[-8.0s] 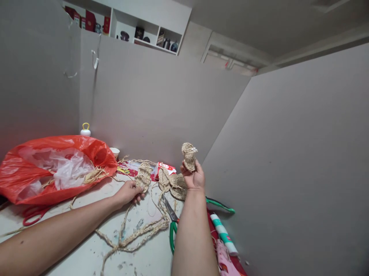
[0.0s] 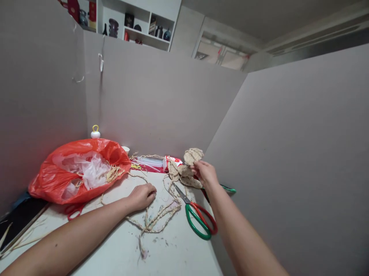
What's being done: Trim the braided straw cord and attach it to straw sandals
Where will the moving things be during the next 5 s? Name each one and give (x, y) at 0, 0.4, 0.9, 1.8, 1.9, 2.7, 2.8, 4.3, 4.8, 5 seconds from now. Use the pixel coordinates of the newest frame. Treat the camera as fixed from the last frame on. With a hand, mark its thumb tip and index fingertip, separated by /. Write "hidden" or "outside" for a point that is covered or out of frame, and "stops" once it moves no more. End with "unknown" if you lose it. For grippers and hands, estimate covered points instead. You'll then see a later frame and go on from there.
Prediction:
braided straw cord: (156, 219) (156, 219) (145, 219) (150, 204) (154, 208) (152, 202) (151, 204) (168, 215) (168, 216) (170, 213)
small woven straw sandal: (193, 157) (190, 166) (190, 166) hidden hidden hidden hidden hidden hidden hidden
left hand: (154, 196)/(156, 197) (153, 197)/(155, 200) (149, 192)/(155, 189) (141, 177)/(144, 171) (141, 178)/(145, 172) (155, 166)/(155, 174) (158, 172)/(156, 181) (167, 201)/(170, 205) (168, 211)/(174, 212) (165, 203)/(168, 202)
right hand: (194, 162)/(198, 163) (180, 179)/(181, 178) (160, 223)/(154, 211) (174, 189)/(174, 190) (182, 178)/(184, 179) (157, 179)/(156, 178) (163, 176)/(165, 170) (179, 201)/(174, 206) (172, 208)/(172, 217) (174, 202)/(175, 211)

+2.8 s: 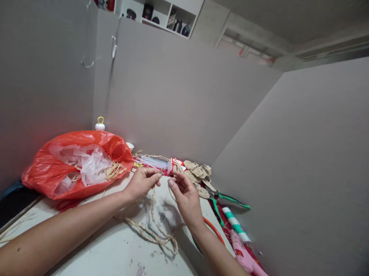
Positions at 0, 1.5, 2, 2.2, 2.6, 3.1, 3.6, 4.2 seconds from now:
braided straw cord: (155, 219) (169, 235) (169, 237) (171, 234) (169, 234) (171, 237) stops
left hand: (164, 174)/(161, 185) (170, 209)/(173, 214) (170, 221)/(177, 222) (168, 211)/(171, 210) (170, 213)/(172, 216) (176, 217)/(178, 219) (174, 219)/(179, 216) (179, 219)/(180, 219)
right hand: (169, 181)/(171, 173) (185, 212)/(178, 216) (176, 219)/(175, 229) (179, 213)/(179, 222) (175, 220)/(176, 228) (179, 212)/(178, 219) (178, 213)/(176, 208) (182, 209)/(182, 214)

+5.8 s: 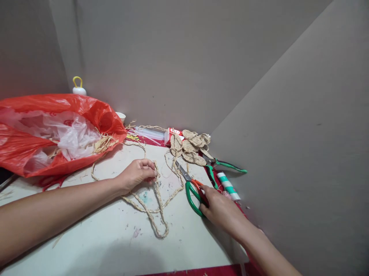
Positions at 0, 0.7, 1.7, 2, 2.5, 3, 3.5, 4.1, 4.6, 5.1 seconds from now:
braided straw cord: (160, 205) (158, 205) (166, 205) (169, 207) (169, 207) (169, 208) (169, 205) (171, 205) (166, 204) (181, 202)
scissors with green and orange handles: (193, 186) (226, 210) (193, 210) (191, 210) (189, 209) (188, 210) (192, 210) (196, 207) (196, 213) (206, 212)
left hand: (161, 175)/(155, 171) (162, 173)/(154, 171) (165, 176)/(159, 173) (167, 178)/(161, 176) (166, 182)/(161, 179) (165, 182)/(161, 180) (166, 180)/(161, 179) (163, 175)/(160, 174) (165, 168)/(157, 164) (170, 175)/(162, 167)
right hand: (205, 203)/(202, 196) (227, 221)/(226, 209) (191, 227)/(193, 207) (191, 225)/(193, 207) (188, 223)/(193, 209) (192, 221)/(195, 217) (192, 221)/(195, 213) (192, 221)/(195, 202) (191, 225)/(194, 210) (193, 222)/(196, 209)

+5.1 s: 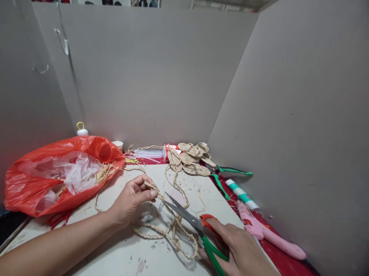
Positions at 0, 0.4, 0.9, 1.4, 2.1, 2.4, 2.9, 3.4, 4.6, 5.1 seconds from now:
braided straw cord: (173, 220) (172, 221) (173, 224) (173, 223) (174, 223) (174, 224) (175, 225) (175, 227) (174, 223) (166, 234)
scissors with green and orange handles: (201, 228) (200, 231) (200, 234) (201, 234) (201, 234) (203, 235) (202, 233) (202, 234) (216, 218) (210, 213)
left hand: (158, 193)/(153, 187) (163, 202)/(157, 196) (165, 205)/(159, 199) (163, 203)/(158, 197) (164, 205)/(160, 199) (164, 203)/(159, 197) (164, 202)/(159, 197) (165, 206)/(161, 201) (164, 202)/(159, 199) (164, 203)/(160, 203)
right hand: (202, 246)/(203, 229) (205, 247)/(203, 232) (203, 250)/(205, 242) unknown

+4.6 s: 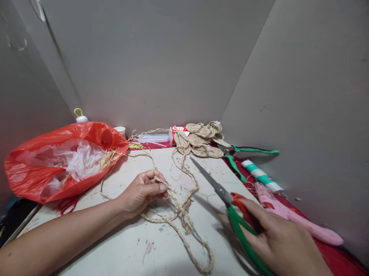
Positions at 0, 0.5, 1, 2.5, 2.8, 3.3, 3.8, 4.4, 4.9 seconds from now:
braided straw cord: (181, 210) (173, 220) (169, 220) (175, 233) (175, 232) (173, 228) stops
scissors with green and orange handles: (229, 202) (222, 196) (211, 192) (211, 197) stops
left hand: (169, 189)/(164, 184) (170, 189)/(165, 189) (177, 207)/(165, 212) (175, 235)/(167, 232) (173, 229)/(165, 227) (172, 227)/(166, 223) (172, 223)/(166, 219) (171, 221)/(165, 218) (171, 218)/(165, 216)
right hand: (230, 216)/(231, 203) (232, 206)/(237, 200) (223, 202)/(224, 194) (230, 204)/(229, 195) (226, 197)/(226, 191) (224, 202)/(227, 198) (222, 204)/(224, 198) (224, 202)/(225, 198) (226, 200)/(226, 197)

